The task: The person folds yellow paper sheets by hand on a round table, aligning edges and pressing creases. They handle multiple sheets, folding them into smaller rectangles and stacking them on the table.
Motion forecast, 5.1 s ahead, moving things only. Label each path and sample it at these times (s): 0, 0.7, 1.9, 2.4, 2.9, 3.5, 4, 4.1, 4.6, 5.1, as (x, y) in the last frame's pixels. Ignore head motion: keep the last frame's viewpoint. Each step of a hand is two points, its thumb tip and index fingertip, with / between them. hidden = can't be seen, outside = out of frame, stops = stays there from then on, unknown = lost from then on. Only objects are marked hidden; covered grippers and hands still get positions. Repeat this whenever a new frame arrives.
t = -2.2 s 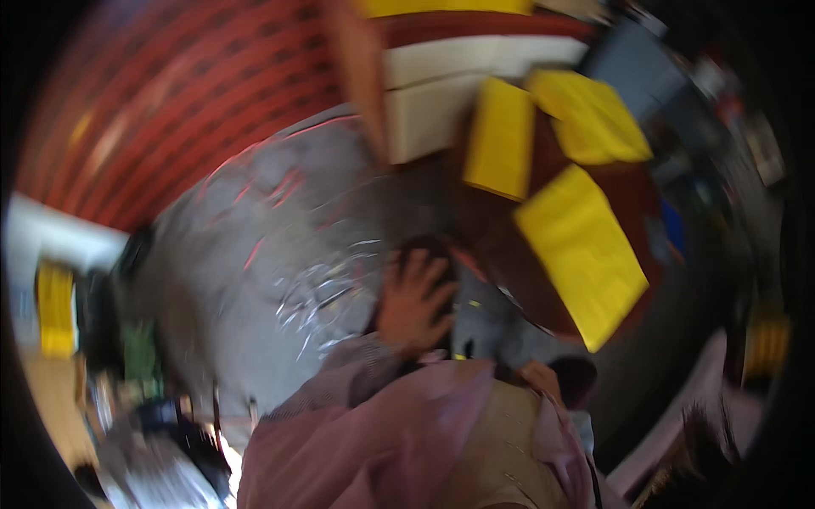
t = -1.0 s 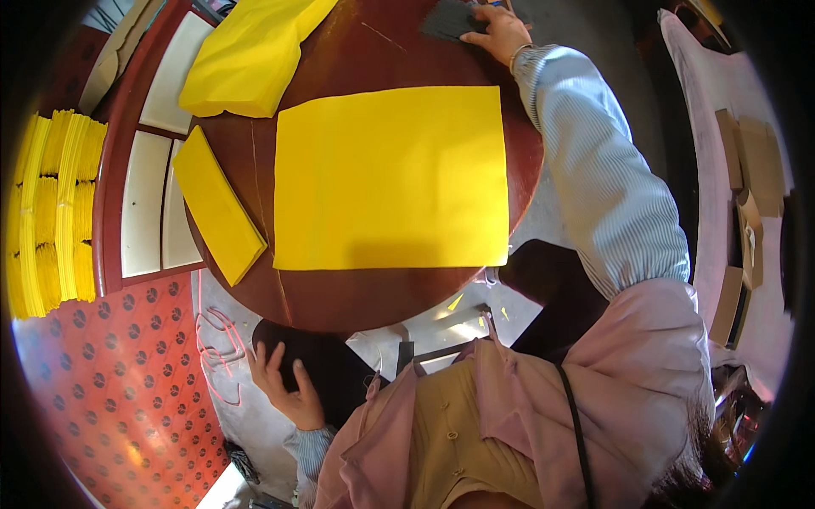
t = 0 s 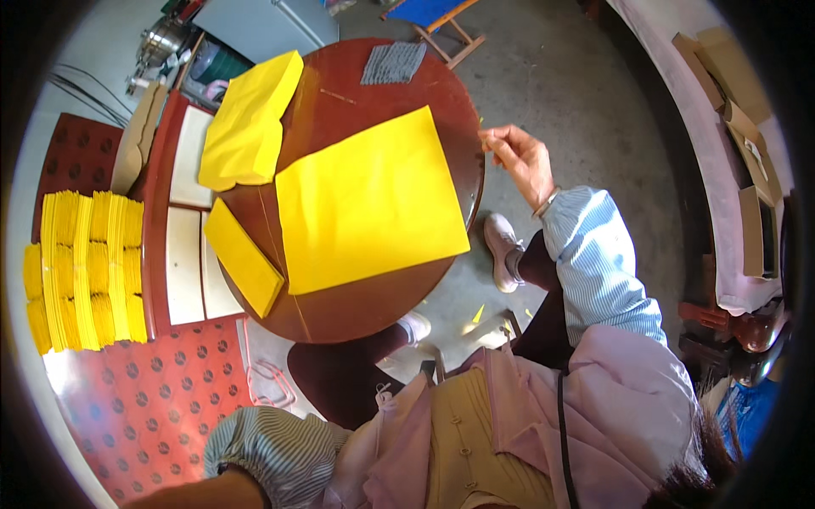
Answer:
right hand: (489, 136)/(481, 135) (371, 155)/(365, 145) (307, 266)/(311, 259) (337, 215)/(346, 210) (366, 192)/(377, 189) (550, 177)/(559, 179) (410, 67)/(413, 59) (410, 67)/(414, 60) (427, 74)/(423, 64) (471, 188)/(460, 179)

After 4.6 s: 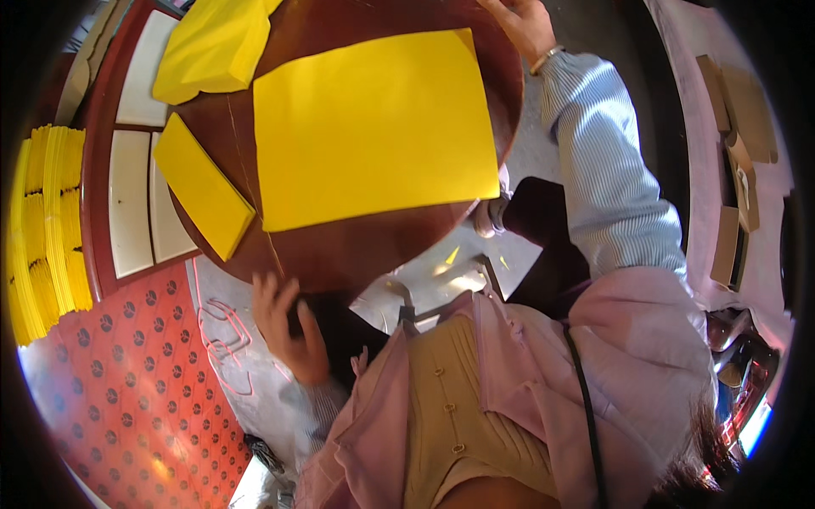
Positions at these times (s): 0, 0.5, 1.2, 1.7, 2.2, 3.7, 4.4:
left hand: (301, 303)/(295, 282) (344, 150)/(327, 130) (428, 188)/(443, 173) (419, 189)/(435, 174) (439, 196)/(444, 172) (439, 183)/(434, 173) (441, 187)/(437, 176)
right hand: outside (505, 129)/(496, 117) (479, 185)/(466, 179) (476, 183)/(468, 175) (473, 179)/(468, 171) stops

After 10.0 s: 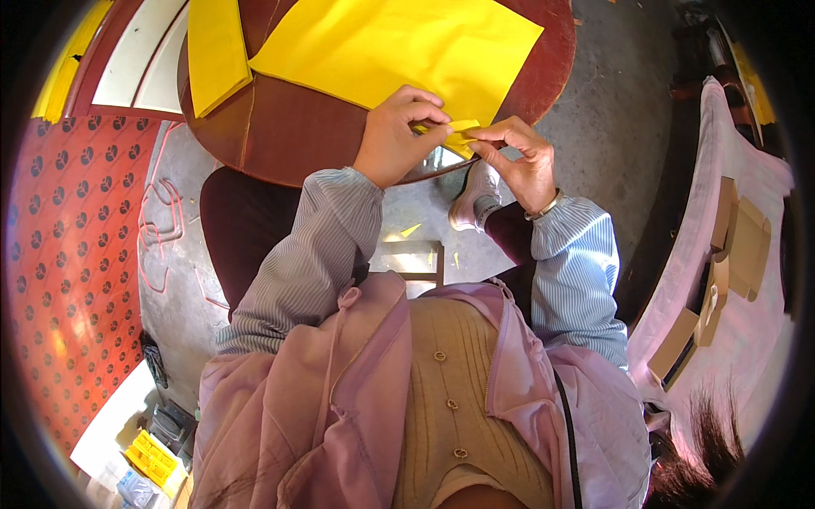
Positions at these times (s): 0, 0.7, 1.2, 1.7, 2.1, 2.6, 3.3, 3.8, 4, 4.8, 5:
right hand: (474, 146)/(475, 136) (474, 145)/(477, 133) (475, 144)/(476, 135) (473, 141)/(474, 132) (532, 45)/(532, 33) outside (489, 145)/(491, 129) (479, 157)/(471, 139) (478, 152)/(470, 136) (473, 140)/(480, 131) (475, 142)/(479, 130)

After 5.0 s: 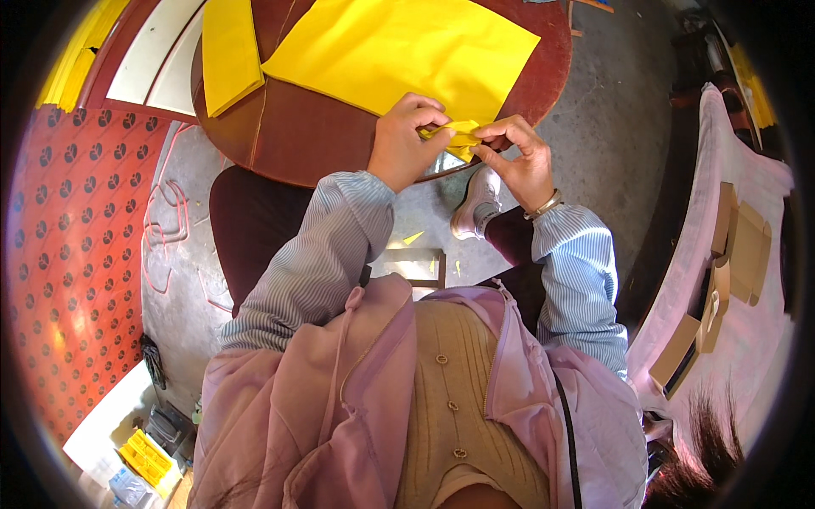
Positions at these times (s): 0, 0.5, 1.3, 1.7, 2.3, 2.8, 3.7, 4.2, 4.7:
right hand: (475, 147)/(479, 135) (475, 144)/(477, 134) (475, 144)/(478, 129) (477, 147)/(479, 137) (472, 143)/(477, 132) (476, 145)/(479, 136) (476, 146)/(480, 138) (474, 143)/(478, 136) (497, 118)/(498, 109)

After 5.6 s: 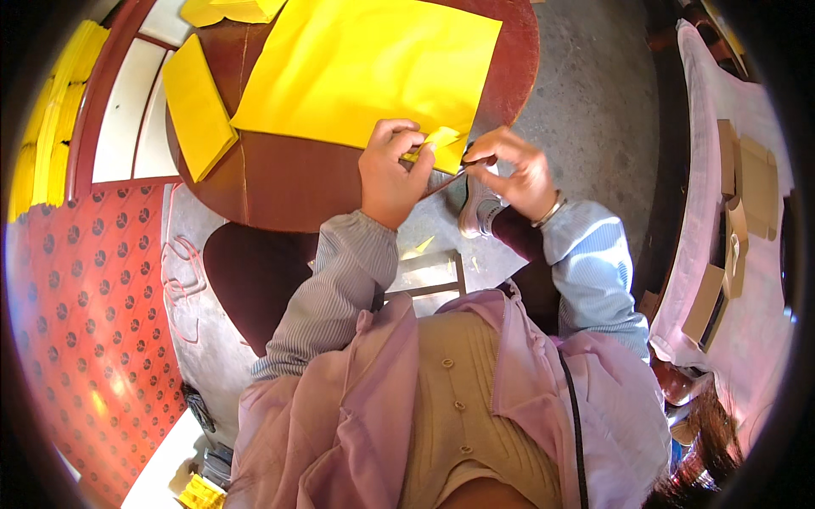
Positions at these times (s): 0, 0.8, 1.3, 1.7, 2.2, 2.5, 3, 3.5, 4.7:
left hand: (430, 147)/(421, 140) (420, 156)/(413, 148) (416, 166)/(413, 148) (417, 168)/(413, 148) (422, 153)/(411, 144) stops
right hand: (474, 166)/(473, 154) (446, 167)/(444, 159) (443, 168)/(443, 160) (442, 165)/(443, 156) (444, 167)/(445, 153) (447, 168)/(446, 158) (445, 165)/(445, 149) (447, 165)/(448, 155) (444, 164)/(447, 156)

